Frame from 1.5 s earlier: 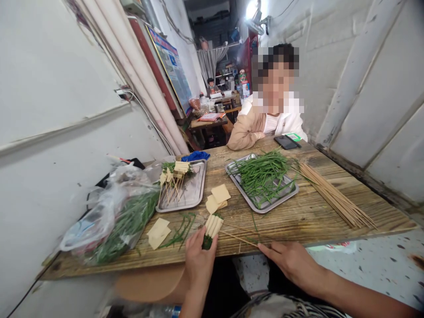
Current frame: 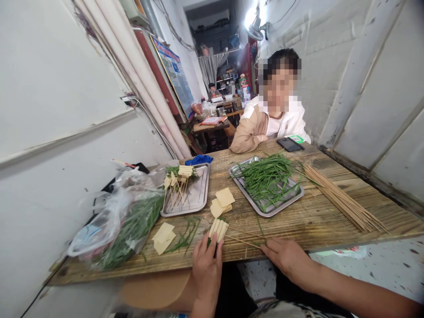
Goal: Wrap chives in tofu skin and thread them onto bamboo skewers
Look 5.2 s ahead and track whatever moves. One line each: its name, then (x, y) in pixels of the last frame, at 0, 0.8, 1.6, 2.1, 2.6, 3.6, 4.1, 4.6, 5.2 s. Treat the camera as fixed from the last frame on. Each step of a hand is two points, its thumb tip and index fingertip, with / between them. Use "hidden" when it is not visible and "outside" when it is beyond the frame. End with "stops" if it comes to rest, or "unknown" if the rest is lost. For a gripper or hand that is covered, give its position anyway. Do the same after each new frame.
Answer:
bamboo skewer with several tofu skin rolls: (219, 231) (220, 230) (219, 229) (219, 229) (219, 229) (180, 195) (165, 179) (169, 179) (169, 179)
right hand: (272, 256)/(262, 252) (263, 254)/(252, 251) (254, 246)/(247, 247) (251, 245)/(244, 244) (241, 245)/(239, 245) (205, 214)/(210, 217) (162, 199)/(171, 201) (265, 203)/(267, 210) (273, 172)/(270, 171)

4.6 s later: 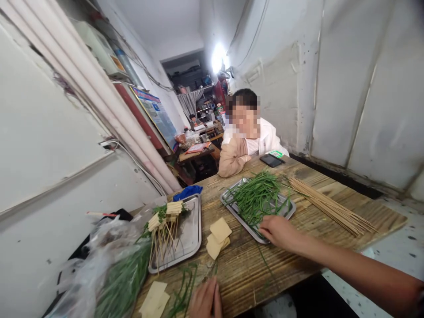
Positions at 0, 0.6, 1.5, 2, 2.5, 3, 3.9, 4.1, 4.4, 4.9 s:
square tofu skin sheet: (213, 246) (217, 238) (213, 262) (223, 274) (224, 280) stops
small bunch of chives: hidden hidden hidden hidden (253, 203) (254, 205) (247, 208) (246, 209) (243, 208) (248, 216)
left hand: (215, 290)/(217, 279) (223, 237)/(223, 242) (211, 287)/(216, 273) (219, 303)/(223, 287) (250, 230)/(252, 222) (255, 205)/(257, 211) (241, 212)/(243, 215) (246, 213)/(247, 217) (243, 209)/(247, 212) (248, 217)/(249, 223)
right hand: (260, 228)/(265, 234) (262, 191)/(259, 190) (256, 191)/(255, 192) (257, 198)/(259, 199) (262, 204)/(261, 205) (257, 205)/(257, 207) (254, 210)/(250, 206) (252, 213)/(252, 215) (246, 207)/(249, 210) (253, 217)/(252, 214)

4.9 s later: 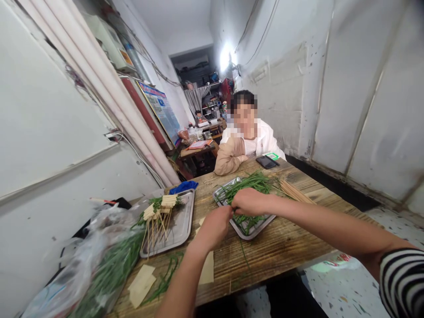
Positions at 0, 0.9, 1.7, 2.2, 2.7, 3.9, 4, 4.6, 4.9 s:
small bunch of chives: (233, 212) (220, 232) (202, 268) (205, 230) (203, 234) (191, 253) (193, 256) (195, 264) (193, 270)
left hand: (231, 213)/(233, 219) (218, 207)/(227, 212) (217, 235)/(215, 243) (201, 243)/(207, 253) (200, 242)/(204, 234) (189, 244)/(193, 253) (192, 247)/(196, 255) (195, 263)/(195, 273) (194, 269)/(189, 285)
right hand: (237, 214)/(236, 211) (217, 210)/(221, 215) (220, 233)/(222, 237) (218, 221)/(222, 227) (213, 229)/(216, 233) (198, 267)/(197, 267) (199, 264)/(192, 258) (199, 267)/(199, 264) (201, 274)/(193, 268)

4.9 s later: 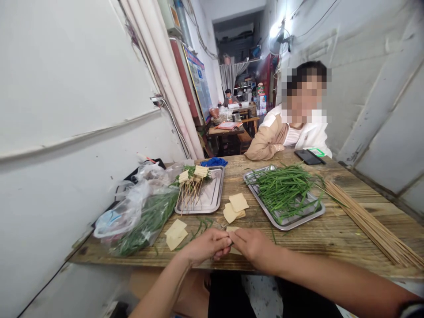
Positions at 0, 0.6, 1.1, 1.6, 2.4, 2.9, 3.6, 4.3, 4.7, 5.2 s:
left hand: (236, 241)/(226, 252) (229, 240)/(235, 235) (229, 247)/(239, 244) (229, 245)/(238, 246) (230, 250)/(238, 244) (231, 245)/(235, 244) (229, 244)/(235, 243) (229, 244)/(234, 243) (227, 249)/(231, 239) (228, 249)/(234, 242)
right hand: (235, 246)/(227, 239) (236, 241)/(234, 241) (239, 248)/(240, 248) (236, 252)/(236, 250) (237, 244)/(239, 246) stops

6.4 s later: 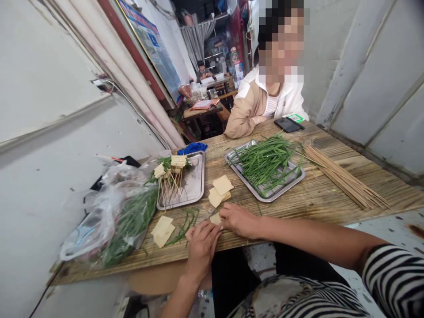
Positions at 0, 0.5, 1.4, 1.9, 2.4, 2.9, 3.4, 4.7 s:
left hand: (219, 231)/(222, 227) (219, 227)/(222, 226) (213, 233)/(219, 224) (218, 225)/(221, 228) (217, 227)/(219, 224) (216, 230)/(218, 224) (214, 224)/(217, 223) (215, 219)/(220, 218)
right hand: (222, 228)/(228, 228) (221, 225)/(227, 225) (224, 226)/(229, 226) (222, 224)/(226, 224) (221, 227)/(227, 226) (221, 221)/(228, 223) (220, 224)/(225, 221) (219, 217)/(222, 216)

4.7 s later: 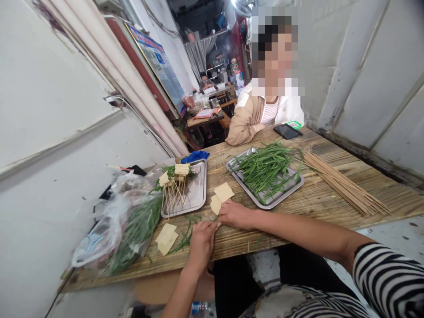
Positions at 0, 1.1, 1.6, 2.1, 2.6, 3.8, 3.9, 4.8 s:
single bamboo skewer: hidden hidden (331, 170) (326, 171) (241, 242) (241, 240) (241, 240) (238, 240)
left hand: (216, 226)/(221, 225) (215, 237)/(225, 227) unknown

